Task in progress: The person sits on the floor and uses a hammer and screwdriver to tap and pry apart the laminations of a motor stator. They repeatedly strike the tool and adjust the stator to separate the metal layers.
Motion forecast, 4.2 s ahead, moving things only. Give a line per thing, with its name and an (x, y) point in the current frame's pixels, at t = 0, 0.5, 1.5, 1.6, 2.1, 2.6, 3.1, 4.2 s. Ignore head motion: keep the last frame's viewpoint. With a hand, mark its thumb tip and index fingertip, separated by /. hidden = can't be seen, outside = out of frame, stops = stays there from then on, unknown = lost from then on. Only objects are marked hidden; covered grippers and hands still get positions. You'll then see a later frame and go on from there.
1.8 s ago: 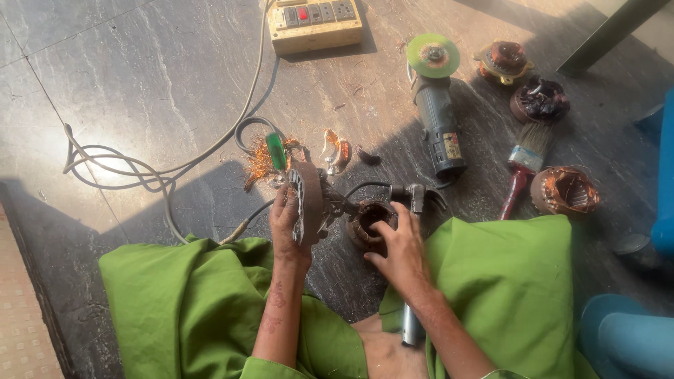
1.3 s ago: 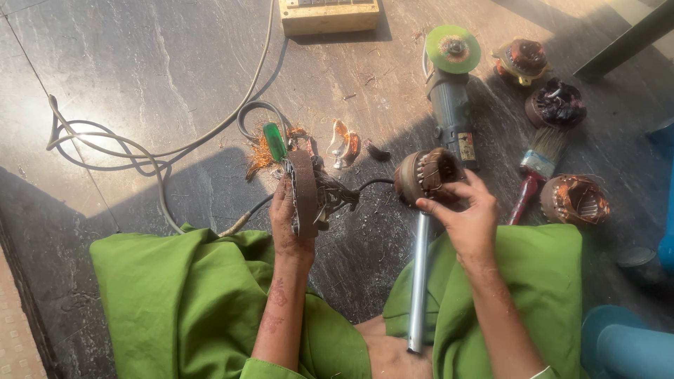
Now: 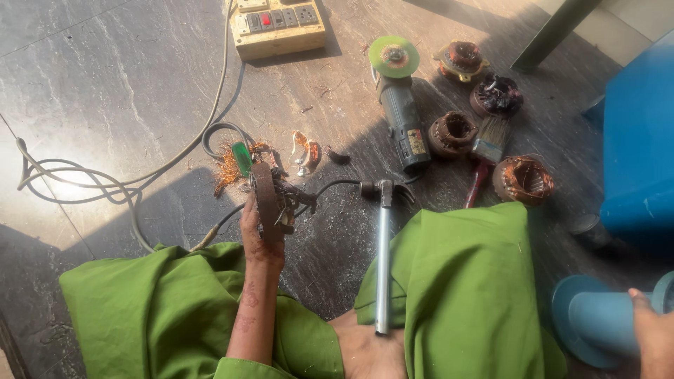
wide brown stator with white slot insulation: (269, 201) (276, 203) (284, 196) (308, 192) (264, 220) (335, 217) (345, 221) (364, 223)
green-handled screwdriver: (246, 169) (250, 171) (228, 130) (253, 126) (204, 165) (294, 143) (323, 151) (355, 181)
blue plastic spool: hidden hidden (345, 229) (345, 229) (342, 231) (347, 240) (347, 237) (358, 245)
left hand: (256, 199)/(265, 184) (262, 195)/(270, 184) (257, 177)/(240, 151) (283, 170)/(265, 148) (243, 199)/(232, 177) (323, 192)/(296, 167) (337, 198)/(311, 170) (362, 194)/(371, 179)

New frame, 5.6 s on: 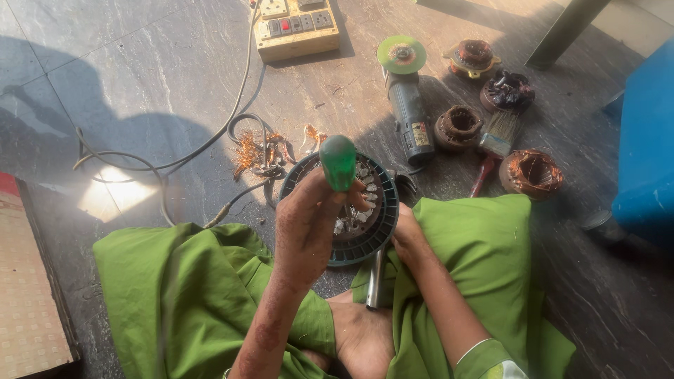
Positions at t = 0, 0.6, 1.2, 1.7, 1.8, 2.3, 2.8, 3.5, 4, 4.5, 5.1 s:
green-handled screwdriver: (341, 184) (338, 191) (373, 238) (314, 180) (313, 172) (326, 161) (363, 199) (325, 163) (343, 165) (358, 167) (367, 171)
blue plastic spool: (350, 221) (350, 221) (334, 207) (341, 205) (340, 207) (342, 206) (319, 197) (340, 203) (336, 204) (322, 208) (315, 211)
steel claw hammer: (378, 268) (378, 268) (378, 268) (378, 268) (378, 268) (378, 268) (378, 268) (378, 268) (378, 268) (378, 268) (379, 250)
left hand: (345, 192)/(355, 180) (343, 196)/(353, 187) (374, 241)/(380, 244) (330, 196)/(339, 185) (323, 184)/(332, 174) (332, 174)/(341, 166) (361, 202)/(369, 190) (332, 174)/(336, 158) (345, 176)/(347, 158) (357, 178)/(361, 163) (360, 180)/(368, 165)
right hand: (372, 204)/(370, 199) (403, 182)/(404, 166) (397, 175)/(385, 166) (398, 169)/(385, 159) (397, 169)/(385, 159) (396, 170)/(385, 159) (393, 169)/(383, 161) (393, 170)/(384, 159) (392, 167)/(382, 156) (391, 164)/(382, 154) (372, 198)/(377, 194)

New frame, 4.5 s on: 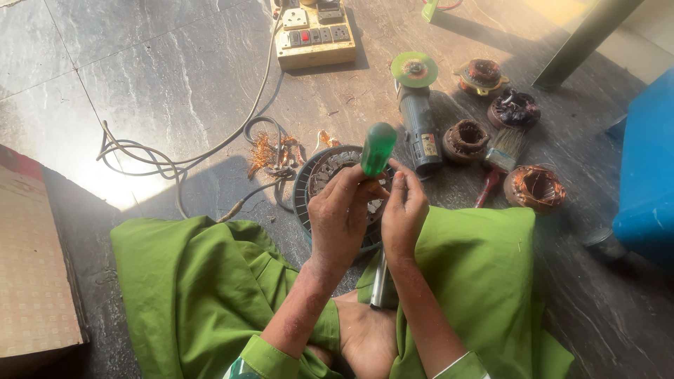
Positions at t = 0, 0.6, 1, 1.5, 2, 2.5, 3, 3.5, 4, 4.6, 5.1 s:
green-handled screwdriver: (372, 173) (377, 181) (372, 178) (394, 194) (386, 185) (390, 198) (398, 203) (398, 214) (380, 205) (345, 192) (332, 187)
blue plastic spool: (343, 205) (319, 186) stops
steel claw hammer: (379, 275) (385, 256) (414, 233) (573, 177) (530, 193) (561, 181) (562, 198) outside (572, 270) (493, 222) (593, 249)
left hand: (370, 183)/(375, 169) (372, 186)/(381, 172) (373, 185)/(381, 172) (387, 200)/(402, 184) (378, 194)/(390, 178) (382, 202)/(395, 189) (382, 205)/(398, 196) (387, 213)/(397, 203) (364, 202)/(374, 192) (346, 192)/(350, 184) (337, 183)/(342, 176)
right hand: (400, 174)/(392, 164) (379, 206)/(384, 203) (404, 202)/(413, 199) (557, 239)/(555, 195) (572, 248)/(576, 189) (572, 252)/(584, 190) (544, 268)/(540, 194) (610, 281)/(619, 256) (520, 286)/(544, 244) (484, 271)/(506, 224) (457, 267)/(480, 219)

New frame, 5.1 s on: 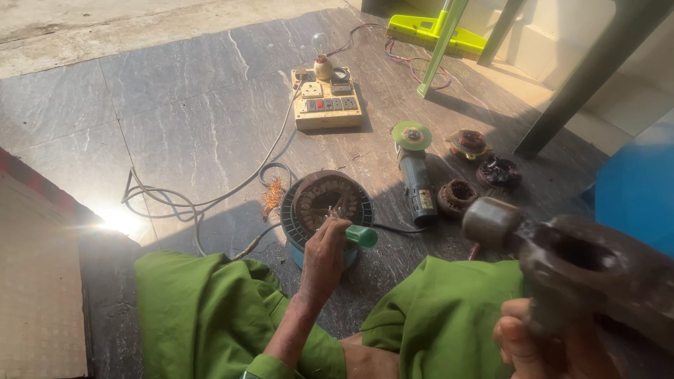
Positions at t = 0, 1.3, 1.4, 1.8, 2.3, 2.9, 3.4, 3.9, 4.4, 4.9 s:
wide brown stator with white slot insulation: (326, 202) (339, 209) (337, 211) (338, 215) (336, 213) (342, 221) (344, 234) (348, 236) stops
green-handled screwdriver: (350, 232) (320, 259) (320, 259) (320, 259) (311, 269) (385, 227) (366, 293) (418, 210) (387, 216) (390, 222)
steel claw hammer: (563, 290) (393, 273) (384, 272) (346, 304) stops
left hand: (346, 231)/(351, 225) (343, 189)/(337, 171) (346, 191)/(337, 176) (342, 190)/(333, 180) (343, 188)/(332, 179) (343, 188)/(333, 190) (353, 203)/(346, 201) (356, 203)/(350, 200) stops
right hand: (455, 311)/(474, 267) (396, 273)/(398, 270) (394, 278)/(403, 264) (353, 320)/(356, 302) (331, 337)/(324, 317) (406, 257)/(398, 259) (382, 270)/(373, 272) (442, 214)/(424, 186) (423, 209)/(428, 198) (410, 213)/(443, 205)

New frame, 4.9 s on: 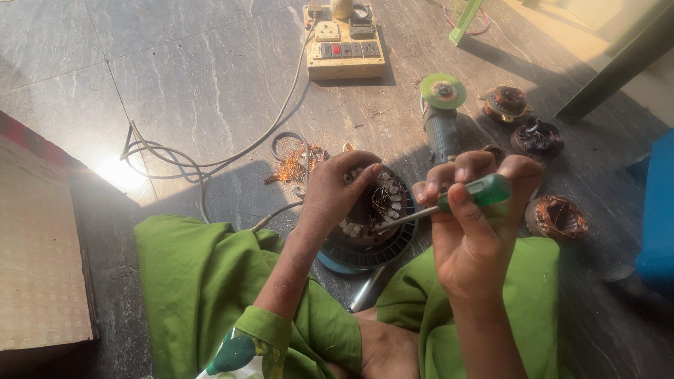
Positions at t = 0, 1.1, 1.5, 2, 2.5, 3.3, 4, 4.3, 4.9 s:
wide brown stator with white slot insulation: (369, 203) (368, 207) (362, 198) (365, 200) (363, 198) (364, 195) (366, 190) (364, 188) (366, 183)
green-handled screwdriver: (442, 206) (438, 207) (421, 208) (403, 182) (409, 174) (442, 196) (441, 226) (438, 239) (430, 234)
steel claw hammer: (368, 287) (368, 287) (368, 287) (364, 300) (410, 259) (589, 240) (635, 122) (544, 180) outside
left hand: (378, 170)/(376, 163) (389, 209)/(404, 193) (395, 239)/(397, 225) (393, 241)/(395, 231) (388, 231)/(388, 223) (392, 235)/(388, 231) (390, 223)/(390, 220) (388, 221)/(388, 218) (387, 211)/(388, 208)
right hand: (457, 190)/(498, 182) (426, 208)/(456, 199) (403, 219)/(427, 195) (386, 233)/(400, 221) (404, 221)/(412, 221) (573, 271)/(579, 230) (617, 214)/(638, 141) (570, 234)/(578, 164) (614, 235)/(645, 160)

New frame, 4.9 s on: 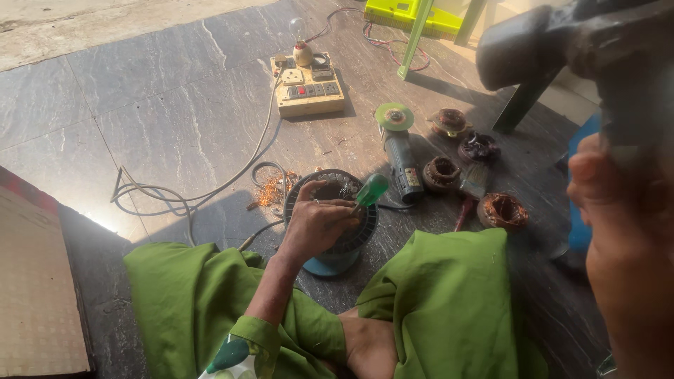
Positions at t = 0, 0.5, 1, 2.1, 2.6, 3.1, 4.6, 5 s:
wide brown stator with white slot insulation: (333, 196) (330, 193) (326, 182) (326, 179) (327, 182) (327, 182) (319, 190) (320, 198)
green-handled screwdriver: (361, 202) (360, 204) (352, 183) (350, 200) (246, 153) (314, 135) (281, 116) (280, 138)
steel claw hammer: (627, 95) (484, 167) (448, 194) (498, 176) (399, 267) (386, 266) (381, 270) (381, 270)
left hand: (356, 220)/(356, 217) (355, 216)/(356, 213) (350, 205)/(350, 202) (347, 205)/(348, 203) (278, 168)/(287, 167) (299, 167)/(309, 172) (276, 155)/(287, 160) (283, 178)/(294, 176)
right hand: (507, 201)/(511, 145) (471, 201)/(489, 147) (436, 207)/(447, 176) (480, 210)/(494, 178) (391, 248)/(388, 247) (378, 232)/(388, 206) (308, 229)/(313, 160) (322, 237)/(302, 186)

